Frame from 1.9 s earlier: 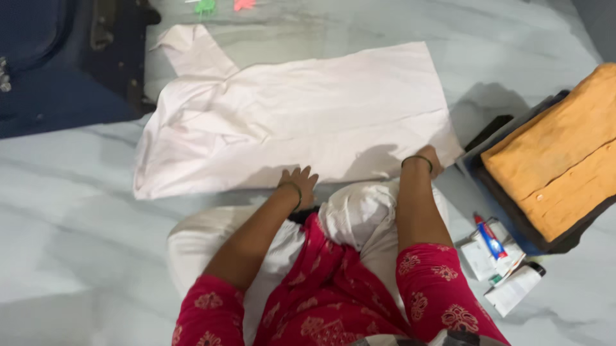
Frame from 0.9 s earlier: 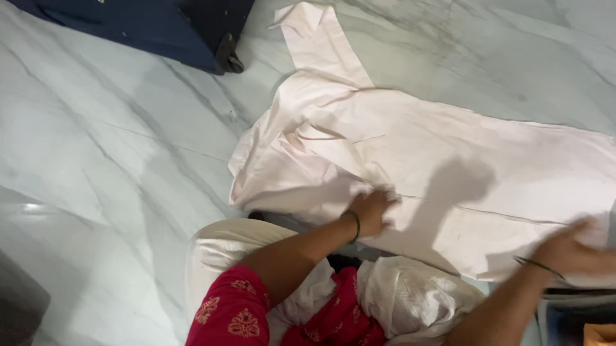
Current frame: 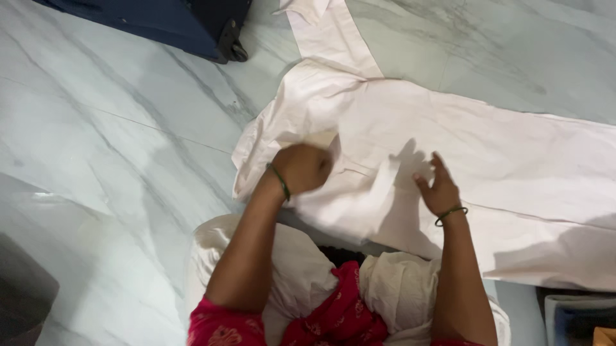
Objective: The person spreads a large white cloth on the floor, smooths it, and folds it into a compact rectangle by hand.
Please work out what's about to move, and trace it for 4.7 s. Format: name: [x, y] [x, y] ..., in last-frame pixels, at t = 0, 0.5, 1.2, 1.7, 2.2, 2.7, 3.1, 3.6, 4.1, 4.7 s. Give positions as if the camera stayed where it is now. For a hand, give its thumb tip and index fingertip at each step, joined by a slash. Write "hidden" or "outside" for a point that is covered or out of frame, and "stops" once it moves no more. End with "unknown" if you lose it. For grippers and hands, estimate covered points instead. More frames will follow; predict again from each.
white long-sleeved shirt: [424, 178] [424, 169] [419, 170] [414, 177] [415, 169] [419, 174] [424, 172] stops
left hand: [328, 167]/[322, 163] [345, 167]/[334, 154] [305, 106]/[282, 96] [326, 52]/[320, 48] [345, 96]/[332, 61] [308, 103]/[298, 75] [359, 151]/[352, 120] [348, 146]/[339, 116] [347, 155]/[341, 119] [351, 150]/[345, 119]
right hand: [415, 178]/[435, 154] [397, 188]/[408, 165] [396, 185]/[423, 161] [391, 191]/[419, 169] [390, 187]/[419, 165] [391, 189]/[420, 167] [391, 190]/[421, 167] [440, 180]/[477, 177] [340, 158]/[348, 127] [342, 130]/[345, 99]

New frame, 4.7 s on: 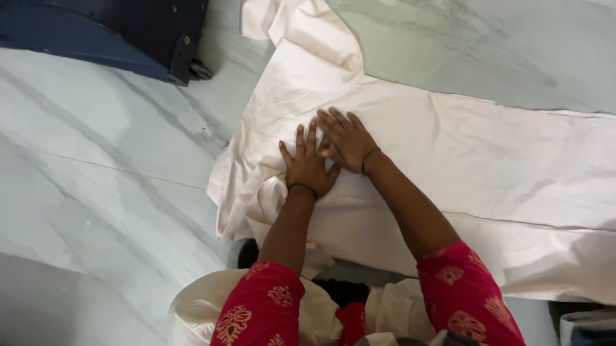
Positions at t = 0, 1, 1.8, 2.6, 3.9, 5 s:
left hand: [340, 167]/[328, 133] [336, 163]/[323, 130] [336, 163]/[323, 131] [297, 136]/[272, 112] [417, 188]/[396, 154] [379, 215]/[373, 181]
right hand: [327, 145]/[326, 111] [478, 144]/[515, 132] [499, 166]/[540, 155] [367, 211]/[377, 179] [373, 210]/[383, 180] [435, 211]/[446, 180]

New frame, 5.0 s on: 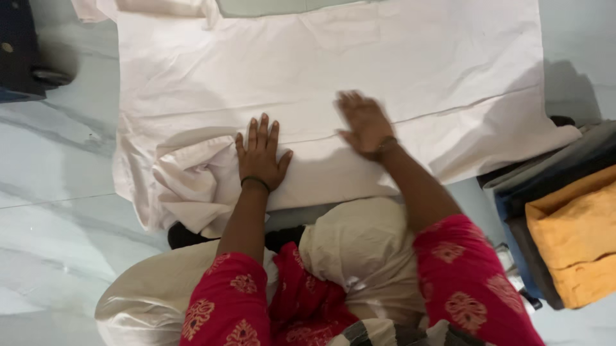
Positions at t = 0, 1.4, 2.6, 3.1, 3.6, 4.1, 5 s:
white long-sleeved shirt: [322, 106] [322, 106] [322, 106] [322, 106] [322, 106] [310, 91] [337, 162]
left hand: [291, 153]/[276, 122] [291, 153]/[273, 122] [295, 152]/[271, 121] [295, 152]/[271, 121] [230, 69]/[221, 66] [146, 7]/[131, 13] [196, 192]/[169, 165]
right hand: [340, 132]/[341, 99] [412, 77]/[442, 54] [303, 119]/[307, 85] [439, 65]/[472, 49] [439, 23]/outside [464, 11]/[472, 8] [449, 151]/[465, 130]

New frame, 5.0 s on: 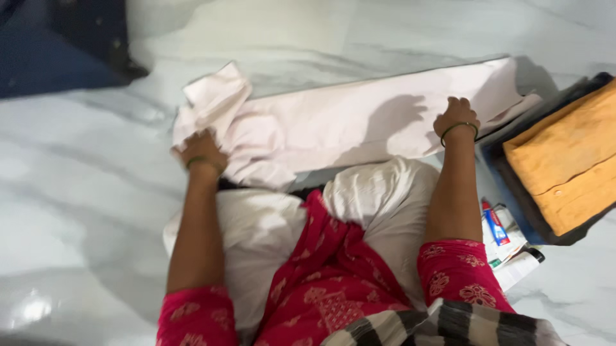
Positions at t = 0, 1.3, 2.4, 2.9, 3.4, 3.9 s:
white long-sleeved shirt: [346, 125] [317, 113] [305, 107] [305, 107] [302, 98] [294, 105]
left hand: [230, 154]/[208, 132] [168, 125]/[166, 129] [283, 153]/[271, 129] [244, 113]/[233, 102] [183, 96]/[155, 103] [222, 109]/[217, 101]
right hand: [438, 118]/[450, 101] [385, 117]/[388, 122] [329, 150]/[330, 129] [308, 138]/[305, 121] [289, 124]/[291, 113] [292, 113]/[294, 108]

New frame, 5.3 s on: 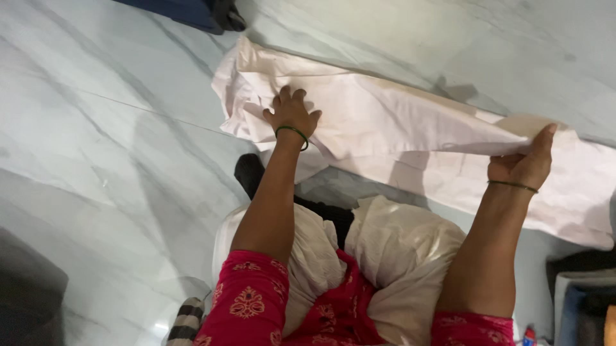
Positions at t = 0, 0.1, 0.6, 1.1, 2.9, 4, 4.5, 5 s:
white long-sleeved shirt: [409, 136] [410, 137] [404, 138] [405, 127] [412, 124] [409, 130] stops
left hand: [316, 114]/[301, 92] [315, 121]/[302, 94] [304, 108]/[275, 94] [285, 105]/[260, 78] [271, 70]/[262, 52] [302, 79]/[301, 61] [293, 127]/[293, 123] [380, 144]/[370, 140]
right hand: [551, 131]/[537, 124] [557, 135]/[550, 131] [527, 157]/[547, 149] [564, 148]/[576, 125] unknown

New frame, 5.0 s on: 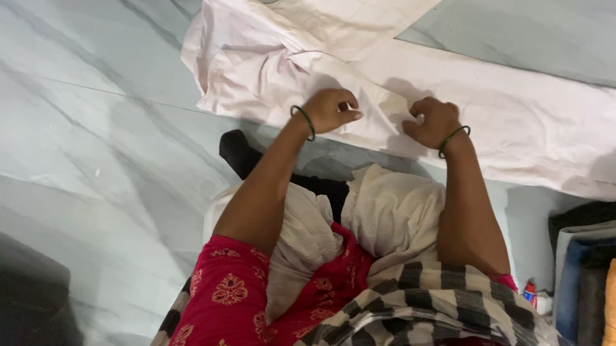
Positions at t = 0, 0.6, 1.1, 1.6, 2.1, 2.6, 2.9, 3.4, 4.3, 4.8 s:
white long-sleeved shirt: [395, 98] [391, 96] [397, 99] [396, 111] [394, 103] [397, 104] [397, 100] [392, 103] [394, 94] [403, 100]
left hand: [361, 113]/[352, 110] [338, 104]/[332, 103] [348, 111]/[342, 106] [390, 135]/[388, 107] [357, 113]/[365, 102] [350, 137]/[349, 135] [388, 147]/[396, 127] [382, 153]/[389, 137] [396, 118]/[402, 104] [392, 93]/[394, 95]
right hand: [403, 128]/[411, 115] [382, 119]/[387, 107] [399, 84]/[399, 81] [393, 85]/[394, 80] [384, 91]/[396, 83] [420, 129]/[440, 113] [440, 107]/[447, 119] [411, 112]/[419, 105] [420, 127]/[431, 112] [439, 104]/[441, 99]

